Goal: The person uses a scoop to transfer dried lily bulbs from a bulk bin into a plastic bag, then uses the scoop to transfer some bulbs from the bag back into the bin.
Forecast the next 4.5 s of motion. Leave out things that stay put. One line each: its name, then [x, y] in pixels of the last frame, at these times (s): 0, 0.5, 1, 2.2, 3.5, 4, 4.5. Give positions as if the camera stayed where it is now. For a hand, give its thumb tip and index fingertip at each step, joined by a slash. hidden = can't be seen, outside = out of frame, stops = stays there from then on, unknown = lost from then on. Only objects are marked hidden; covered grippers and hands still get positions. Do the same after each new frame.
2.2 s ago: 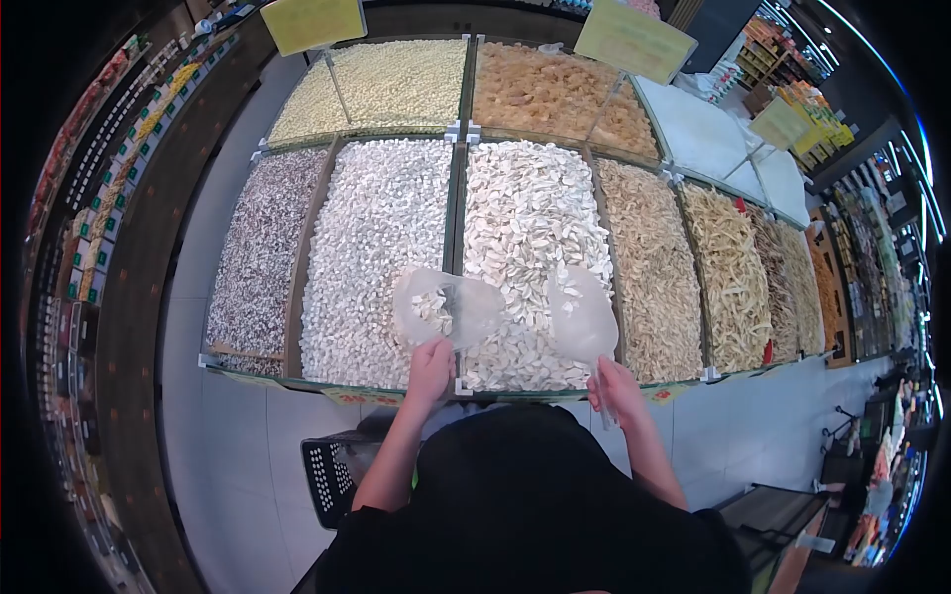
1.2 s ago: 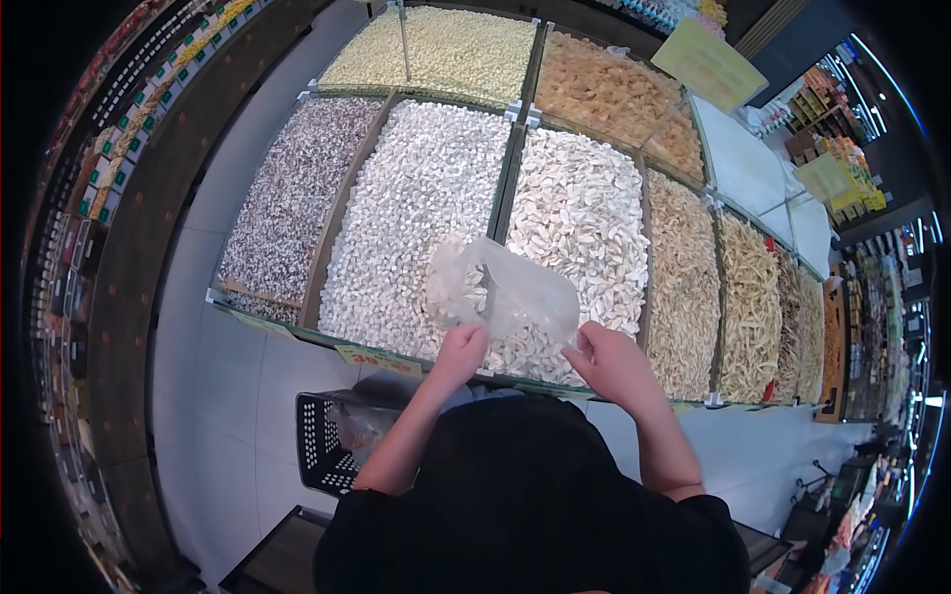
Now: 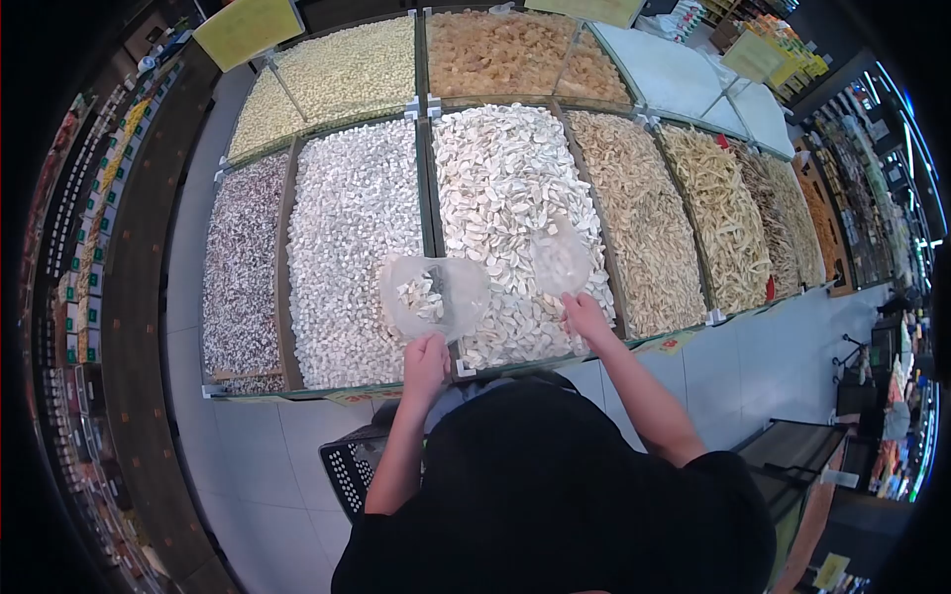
translucent plastic scoop: [563, 263] [560, 261] [565, 270] [455, 305] [554, 269] [557, 255] [559, 248]
clear plastic bag: [432, 298] [435, 299] [427, 297] [391, 309] [424, 298] [431, 298] [433, 298]
right hand: [564, 295]/[566, 308] [565, 289]/[560, 303] [575, 308]/[569, 320] [512, 352]/[533, 346] [571, 294]/[566, 313] [573, 280]/[573, 298] [569, 274]/[569, 293]

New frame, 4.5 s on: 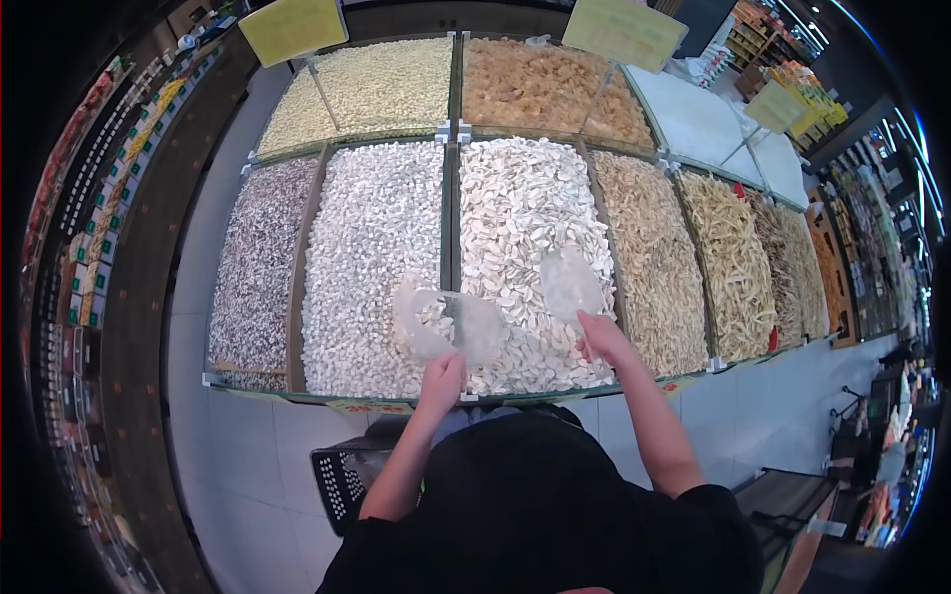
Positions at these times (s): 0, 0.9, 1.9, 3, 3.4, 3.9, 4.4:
translucent plastic scoop: [572, 287] [565, 278] [511, 323] [605, 322] [597, 312] [584, 298] [575, 293]
clear plastic bag: [447, 322] [452, 321] [425, 320] [457, 308] stops
right hand: [579, 312]/[578, 331] [573, 303]/[566, 322] [562, 357]/[571, 376] [617, 358]/[619, 373] [603, 344]/[598, 360] [594, 326]/[584, 345] [582, 323]/[573, 336]

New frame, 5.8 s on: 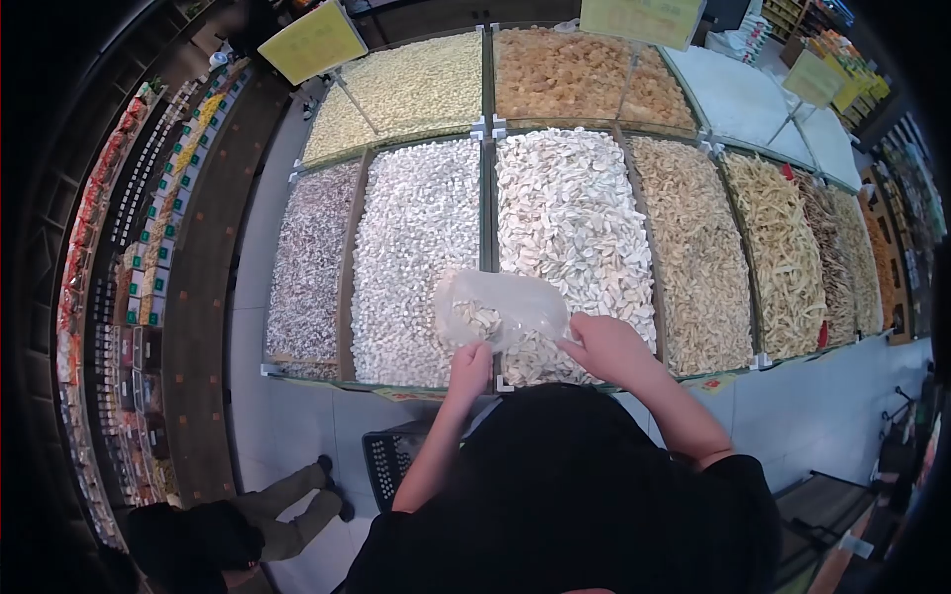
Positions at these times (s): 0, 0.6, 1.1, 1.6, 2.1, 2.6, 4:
translucent plastic scoop: [520, 306] [615, 311] [607, 299] [606, 289] [608, 290] [575, 313] [613, 307]
clear plastic bag: [467, 316] [486, 310] [488, 310] [488, 309] [484, 309] [474, 311] [483, 310]
right hand: [566, 344]/[583, 337] [632, 342]/[631, 362] [614, 329]/[610, 346] [610, 318]/[604, 335] [618, 324]/[610, 339] [627, 344]/[631, 368] [628, 339]/[625, 355]

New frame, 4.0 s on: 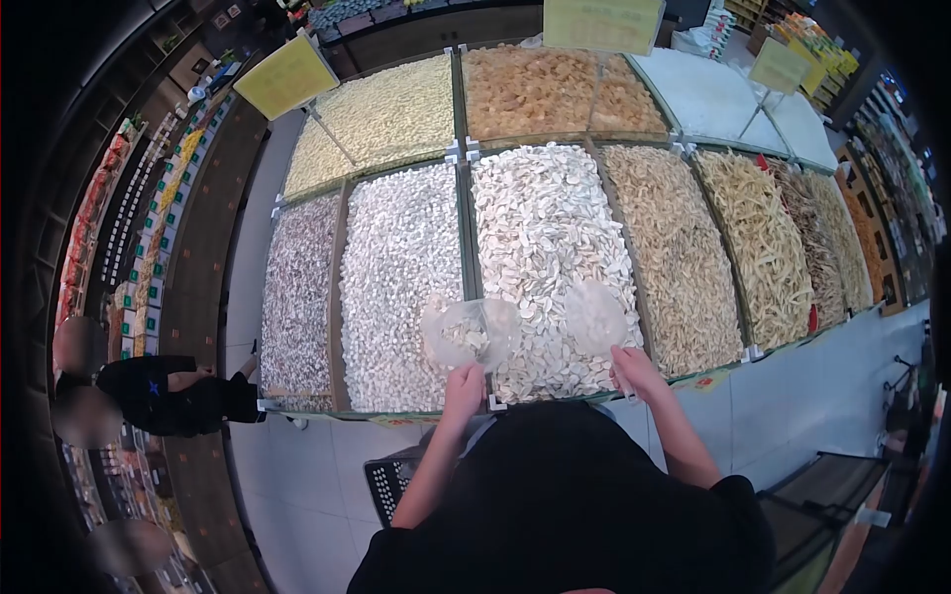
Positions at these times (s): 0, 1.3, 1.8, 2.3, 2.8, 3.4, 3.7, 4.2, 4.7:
translucent plastic scoop: [596, 318] [583, 295] [579, 298] [592, 309] [507, 342] [529, 276] [488, 250] [397, 218] [522, 244]
clear plastic bag: [468, 333] [474, 333] [474, 334] [472, 332] [452, 341] [462, 336] [458, 340] [409, 332] [435, 328]
left hand: [480, 366]/[482, 384] [482, 363]/[486, 383] [481, 367]/[485, 386] [480, 368]/[484, 388] [478, 371]/[483, 387] [474, 371]/[479, 388] [468, 373]/[474, 389] [381, 347]/[391, 363] [434, 363]/[442, 379]
right hand: [614, 347]/[612, 364] [594, 322]/[589, 342] [589, 325]/[581, 344] [612, 346]/[608, 363] [550, 370]/[564, 376] [555, 344]/[578, 341] [500, 312]/[520, 303] [428, 284]/[441, 277] [527, 309]/[539, 308]

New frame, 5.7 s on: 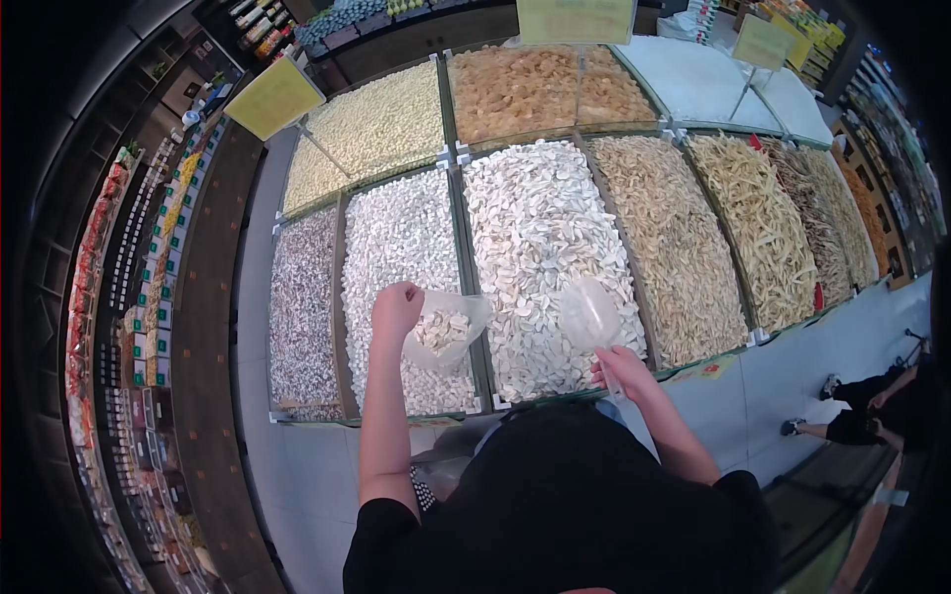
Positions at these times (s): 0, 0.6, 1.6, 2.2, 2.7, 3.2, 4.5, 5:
translucent plastic scoop: [590, 315] [582, 307] [578, 304] [573, 300] [578, 295] [532, 317] [589, 308] [578, 297]
left hand: [422, 293]/[415, 294] [456, 367]/[437, 346] [467, 350]/[475, 358] [445, 333]/[470, 345] [463, 358]/[480, 367] [466, 360]/[482, 370] stops
right hand: [600, 350]/[596, 360] [592, 332]/[587, 345] [596, 322]/[591, 338] [588, 321]/[585, 342] [593, 329]/[590, 344] [585, 342]/[591, 360] [607, 338]/[612, 358] [592, 318]/[588, 333]

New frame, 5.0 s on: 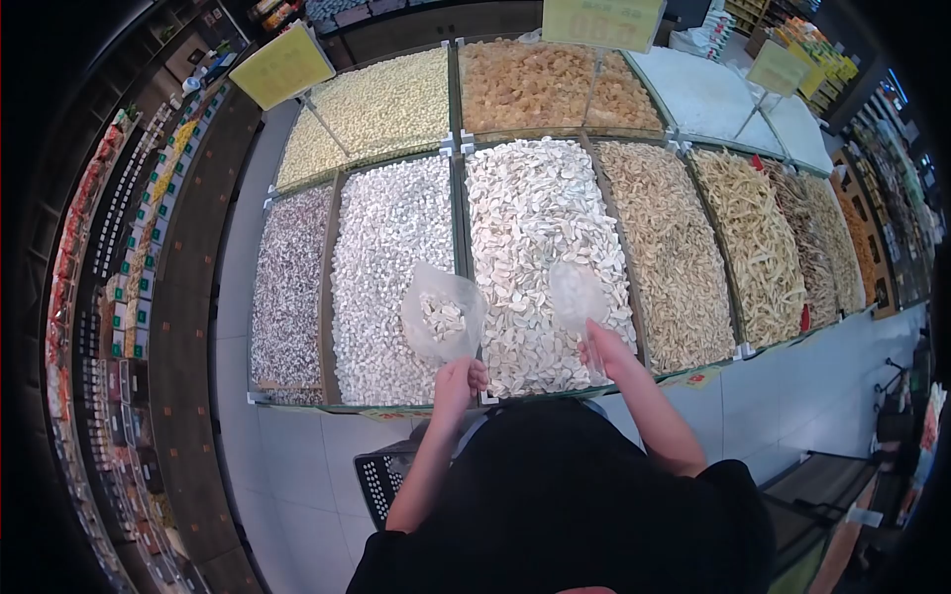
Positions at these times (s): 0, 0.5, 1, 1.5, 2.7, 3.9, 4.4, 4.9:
translucent plastic scoop: [576, 297] [573, 292] [574, 288] [582, 288] [503, 286] [574, 330] [575, 311] [579, 324]
left hand: [467, 357]/[482, 369] [469, 359]/[485, 370] [471, 362]/[485, 373] [465, 360]/[481, 375] [449, 357]/[459, 371] [481, 364]/[491, 378] [486, 376]/[496, 388] [482, 377]/[490, 389]
right hand: [589, 319]/[584, 333] [589, 314]/[580, 332] [591, 313]/[584, 334] [600, 322]/[593, 338] [543, 340]/[561, 341] [591, 352]/[583, 368] [586, 333]/[579, 350] [600, 360]/[593, 376]

